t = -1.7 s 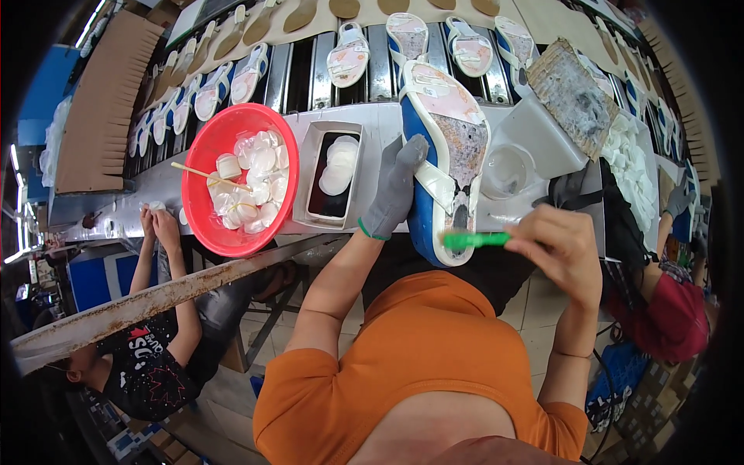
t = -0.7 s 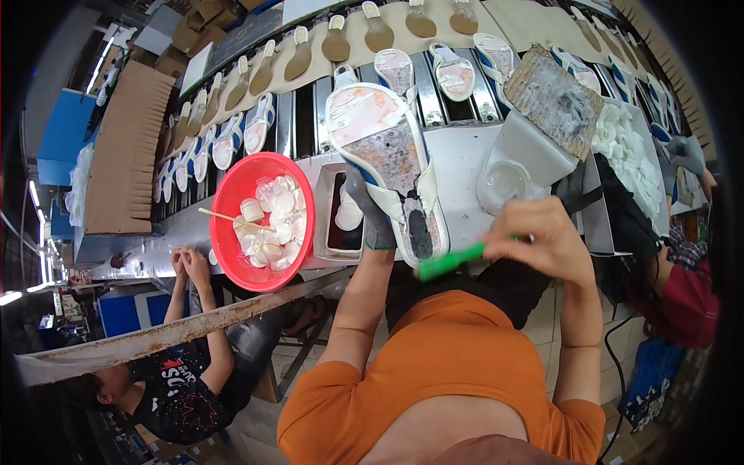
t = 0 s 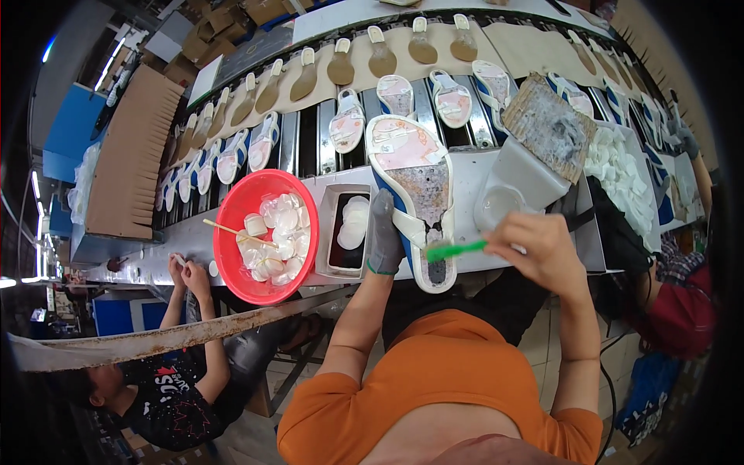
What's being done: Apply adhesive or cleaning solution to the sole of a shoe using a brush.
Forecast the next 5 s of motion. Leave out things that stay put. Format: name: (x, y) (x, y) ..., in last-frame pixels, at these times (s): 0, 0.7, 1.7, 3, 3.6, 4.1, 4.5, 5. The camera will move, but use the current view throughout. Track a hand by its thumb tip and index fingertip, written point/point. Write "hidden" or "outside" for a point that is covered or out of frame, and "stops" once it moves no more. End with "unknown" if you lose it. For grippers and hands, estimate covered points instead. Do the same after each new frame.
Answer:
green brush: (459, 249) (468, 257) (616, 136) (531, 117) (487, 129) (444, 214) (443, 197) (463, 220)
white sandal on blue last: (415, 198) (396, 216) (396, 224) (429, 209) (422, 211) (442, 212) (448, 218) (437, 212)
white fabric strip: hidden hidden hidden (518, 180) (495, 184) (461, 258) (454, 251) (447, 235)
left hand: (381, 194)/(400, 178) (351, 205)/(384, 188) (368, 212)/(389, 191) (511, 209)/(500, 144) (433, 194)/(409, 172) (418, 202)/(427, 194) (424, 203)/(440, 189) (413, 200)/(425, 179)
right hand: (497, 242)/(501, 231) (500, 245)/(507, 235) (615, 160)/(616, 155) (546, 167)/(549, 157) (507, 170)/(514, 159) (468, 251)/(474, 237) (463, 224)/(474, 210) (494, 228)/(494, 213)

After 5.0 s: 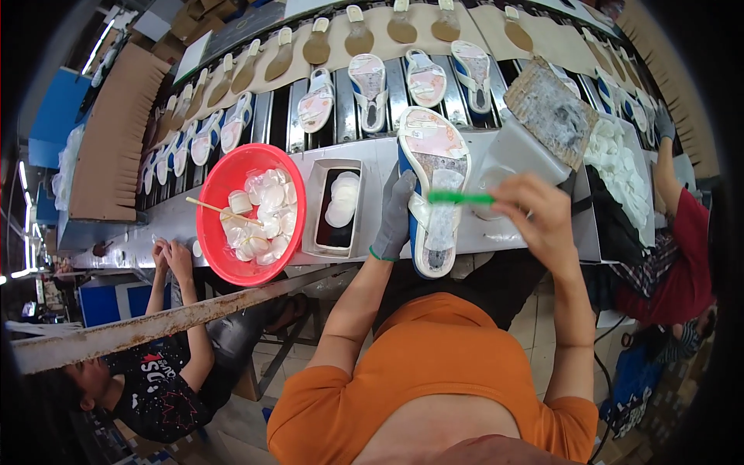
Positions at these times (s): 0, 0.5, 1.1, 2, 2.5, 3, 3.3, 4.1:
green brush: (463, 199) (504, 137) (583, 120) (601, 200) (522, 174) (507, 204) (509, 206) (449, 238)
white sandal on blue last: (434, 189) (443, 193) (239, 100) (257, 115) stops
white sandal on blue last: (369, 90) (369, 90) (369, 90) (338, 64) (393, 158) (385, 216) (398, 224) (427, 241)
left hand: (408, 176)/(421, 155) (418, 179)/(428, 157) (259, 81)/(240, 108) (366, 79)/(307, 67) (366, 159)/(372, 124) (411, 221)/(416, 203) unknown
right hand: (495, 209)/(495, 194) (521, 158)/(522, 149) (586, 157)/(583, 146) (588, 215)/(572, 208) (491, 182)/(473, 190) (521, 225)/(524, 214) (520, 229)/(524, 219) (466, 250)/(464, 241)

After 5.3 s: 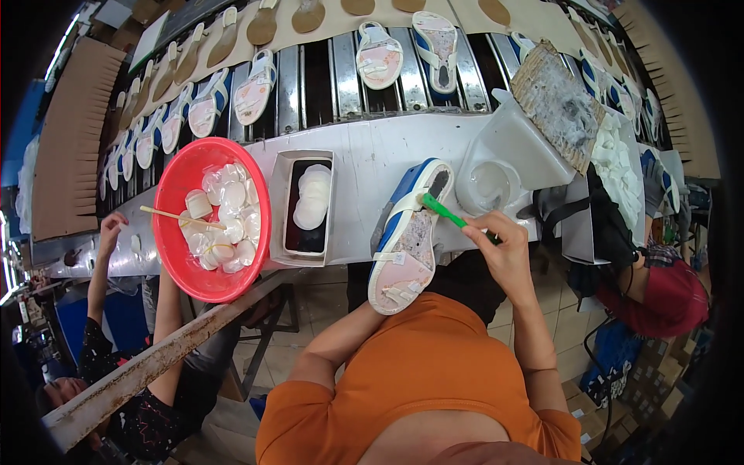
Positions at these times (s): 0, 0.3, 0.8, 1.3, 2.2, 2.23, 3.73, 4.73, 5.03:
green brush: (449, 214) (455, 199) (425, 265) (444, 230) (422, 225) (416, 226) (504, 218) (507, 175) (504, 199)
white sandal on blue last: (409, 236) (412, 234) (419, 231) (419, 229) (413, 204) (412, 204) (390, 198) (459, 218) (457, 219)
left hand: (423, 251)/(416, 223) (424, 251)/(420, 223) (423, 255)/(420, 228) (429, 247)/(430, 222) (432, 228)/(411, 192) (431, 225)/(411, 191) (351, 179)/(380, 165) (438, 227)/(443, 190) (433, 216)/(445, 188)
right hand: (473, 223)/(474, 216) (474, 215)/(475, 209) (454, 274)/(454, 261) (467, 253)/(468, 240) (440, 280)/(440, 269) (444, 270)/(444, 258) (522, 235)/(525, 231) (528, 184)/(536, 175) (530, 205)/(539, 194)

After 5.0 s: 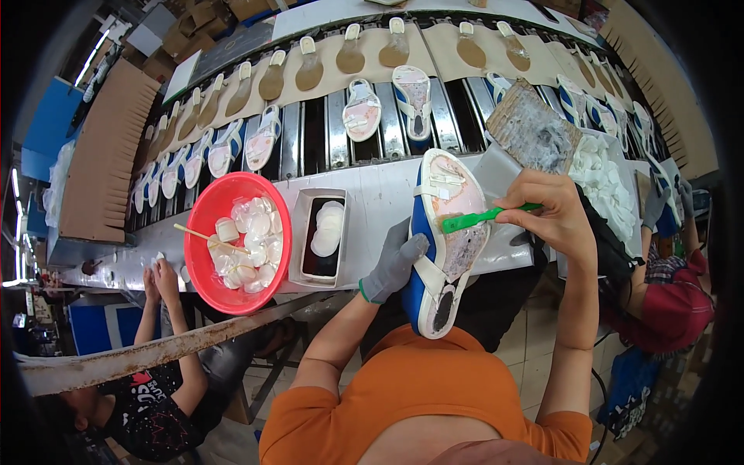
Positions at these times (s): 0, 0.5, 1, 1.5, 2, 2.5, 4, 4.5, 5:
green brush: (479, 217) (462, 263) (440, 245) (429, 237) (447, 272) (449, 224) (462, 264) (514, 235) (588, 147)
white sandal on blue last: (446, 242) (416, 228) (410, 223) (446, 233) (384, 241) (398, 234) hidden (577, 267) (575, 261)
left hand: (423, 236)/(438, 218) (401, 215)/(422, 211) (400, 213)/(403, 197) (403, 217)/(420, 210) (371, 192)/(395, 180) (377, 187)/(405, 181) (346, 213)/(365, 176) (364, 187)/(378, 173) (399, 196)/(389, 194)
right hand: (501, 219)/(509, 209) (491, 253)/(498, 242) (475, 247)/(481, 239) (461, 237)/(466, 229) (476, 264)/(479, 258) (475, 240)/(482, 231) (498, 251)/(504, 242) (536, 245)/(541, 231) (586, 175)/(594, 166)

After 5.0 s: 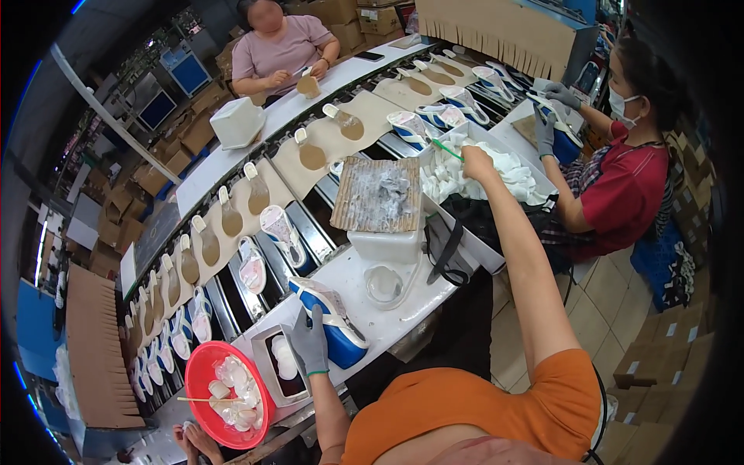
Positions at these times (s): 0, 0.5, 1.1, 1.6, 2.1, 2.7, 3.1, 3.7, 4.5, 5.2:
green brush: (448, 150) (465, 128) (423, 191) (446, 156) (341, 252) (374, 229) (370, 235) (374, 297) (313, 271) (341, 339)
white sandal on blue last: (329, 321) (321, 316) (321, 316) (321, 316) (321, 316) (321, 316) (321, 316) (306, 334) (300, 334) (298, 334)
white fabric strip: hidden hidden (382, 240) (353, 257) (356, 251) (378, 275) (366, 308) (383, 368) (349, 340) (342, 333)
left hand: (315, 308)/(312, 308) (306, 310)/(298, 306) (374, 250)/(368, 233) (339, 254)/(331, 240) (355, 271)/(328, 241) (379, 308)/(377, 284) (369, 330)/(377, 335) (315, 309)/(315, 304) (311, 328)/(319, 305) (302, 326)/(312, 306)
right hand: (462, 173)/(463, 160) (466, 150)/(467, 146) (395, 239)/(391, 215) (432, 191)/(438, 182) (361, 266)/(352, 223) (373, 274)/(376, 263) (357, 283)/(360, 278) (375, 345)/(373, 338) (324, 309)/(317, 277) (367, 331)/(356, 326)

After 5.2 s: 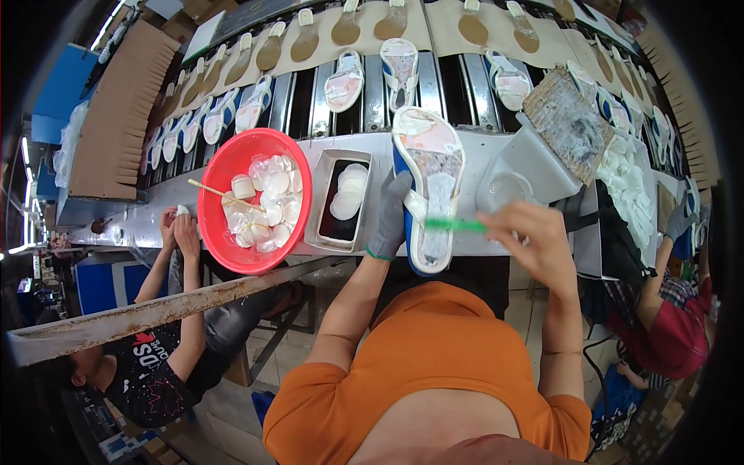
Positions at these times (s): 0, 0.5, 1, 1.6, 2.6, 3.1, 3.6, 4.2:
green brush: (457, 224) (491, 126) (605, 142) (623, 166) (587, 197) (517, 210) (464, 163) (334, 88)
white sandal on blue last: (428, 188) (424, 170) (276, 62) (286, 77) (317, 87) (282, 93) stops
white fabric strip: (437, 212) (424, 195) hidden hidden hidden hidden hidden hidden
left hand: (406, 175)/(423, 161) (402, 156)/(422, 149) (288, 50)/(264, 72) (291, 78)/(297, 86) (300, 82)/(301, 83) (394, 55)/(399, 50) (426, 196)/(418, 173) (429, 202)/(422, 177)
right hand: (489, 239)/(484, 225) (516, 149)/(515, 136) (596, 170)/(600, 155) (614, 194)/(615, 177) (583, 214)/(585, 199) (530, 228)/(536, 222) (476, 177)/(470, 177) (350, 94)/(353, 93)

